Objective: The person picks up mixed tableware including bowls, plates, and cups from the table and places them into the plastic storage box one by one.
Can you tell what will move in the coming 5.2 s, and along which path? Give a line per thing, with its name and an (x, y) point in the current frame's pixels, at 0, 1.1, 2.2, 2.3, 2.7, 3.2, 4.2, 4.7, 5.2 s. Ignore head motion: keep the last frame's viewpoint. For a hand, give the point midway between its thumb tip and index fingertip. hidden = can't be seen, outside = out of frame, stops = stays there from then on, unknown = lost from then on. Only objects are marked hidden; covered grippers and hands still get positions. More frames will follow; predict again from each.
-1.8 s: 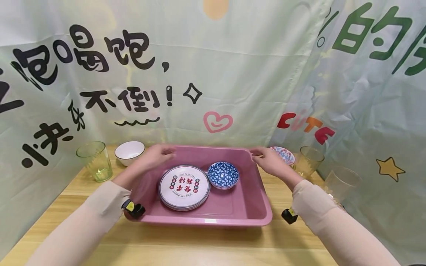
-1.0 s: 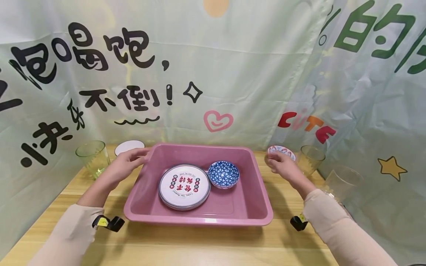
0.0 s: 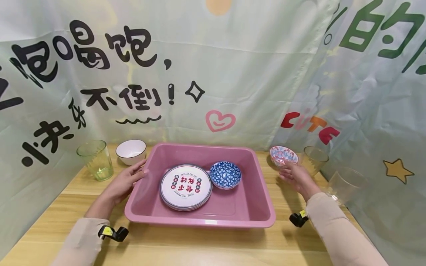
pink and blue floral bowl: (284, 157) (283, 156) (277, 160) (276, 160) (274, 163) (276, 162) (281, 157) (273, 154) (265, 152)
left hand: (149, 165) (150, 164) (149, 164) (149, 164) (149, 164) (150, 165) (150, 165) (151, 157) (171, 149)
right hand: (288, 163) (288, 165) (290, 168) (290, 169) (290, 168) (291, 168) (297, 160) (290, 156) (281, 154)

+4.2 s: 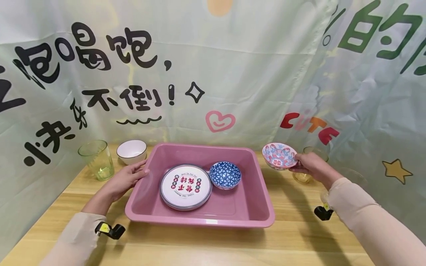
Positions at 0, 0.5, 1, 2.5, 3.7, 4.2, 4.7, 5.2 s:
pink and blue floral bowl: (280, 157) (272, 154) (263, 152) (231, 150) (225, 162) (224, 166) (223, 169) (223, 170)
left hand: (150, 165) (152, 157) (171, 149) (220, 140) (217, 155) (216, 159) stops
right hand: (296, 160) (289, 156) (281, 154) (247, 152) (241, 166) (239, 172) stops

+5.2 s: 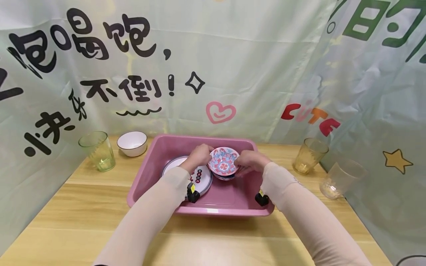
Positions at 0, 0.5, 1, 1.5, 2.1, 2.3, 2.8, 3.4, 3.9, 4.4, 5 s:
left hand: (215, 153) (216, 156) (216, 158) (218, 159) (212, 149) (208, 146) (188, 139) (151, 130) (133, 139) (133, 151) (129, 149)

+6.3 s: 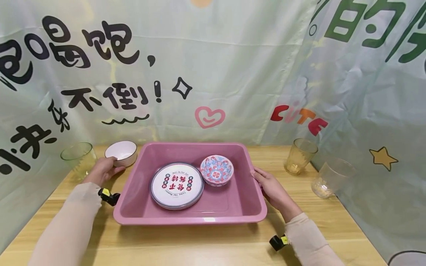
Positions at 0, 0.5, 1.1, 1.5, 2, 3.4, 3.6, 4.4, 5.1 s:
white bowl with dark rim: (121, 154) (122, 157) (124, 158) (125, 157) (122, 151) (129, 139) (134, 138) (162, 139) (184, 145)
left hand: (114, 159) (115, 163) (116, 166) (116, 164) (111, 157) (119, 139) (124, 137) (154, 136) (175, 140)
right hand: (254, 171) (253, 171) (254, 171) (254, 170) (254, 170) (252, 172) (253, 172) (253, 154) (234, 142)

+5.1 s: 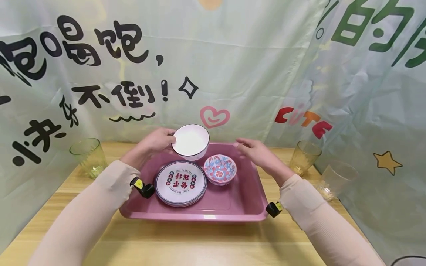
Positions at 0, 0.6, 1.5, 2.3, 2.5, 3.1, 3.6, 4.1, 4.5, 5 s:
white bowl with dark rim: (190, 143) (205, 148) (215, 152) (220, 161) (220, 162) (220, 165) stops
left hand: (181, 139) (195, 144) (207, 150) (211, 159) (210, 161) (210, 163) (210, 163) (210, 163) (210, 163) (207, 155)
right hand: (239, 142) (225, 140) (231, 153) (238, 162) (239, 163) (240, 165) (239, 166) (239, 167) (238, 164) (240, 157)

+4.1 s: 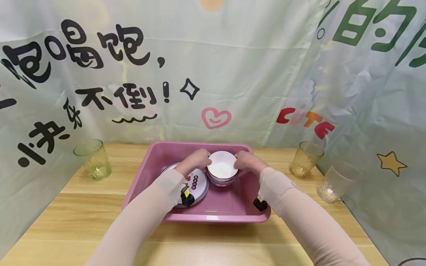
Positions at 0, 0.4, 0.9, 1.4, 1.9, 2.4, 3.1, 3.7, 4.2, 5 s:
left hand: (211, 164) (211, 164) (208, 156) (196, 152) (181, 149) (161, 145) (130, 144) (97, 147) (80, 154) (81, 156)
right hand: (240, 167) (240, 165) (242, 158) (247, 153) (257, 154) (261, 162) (260, 168) stops

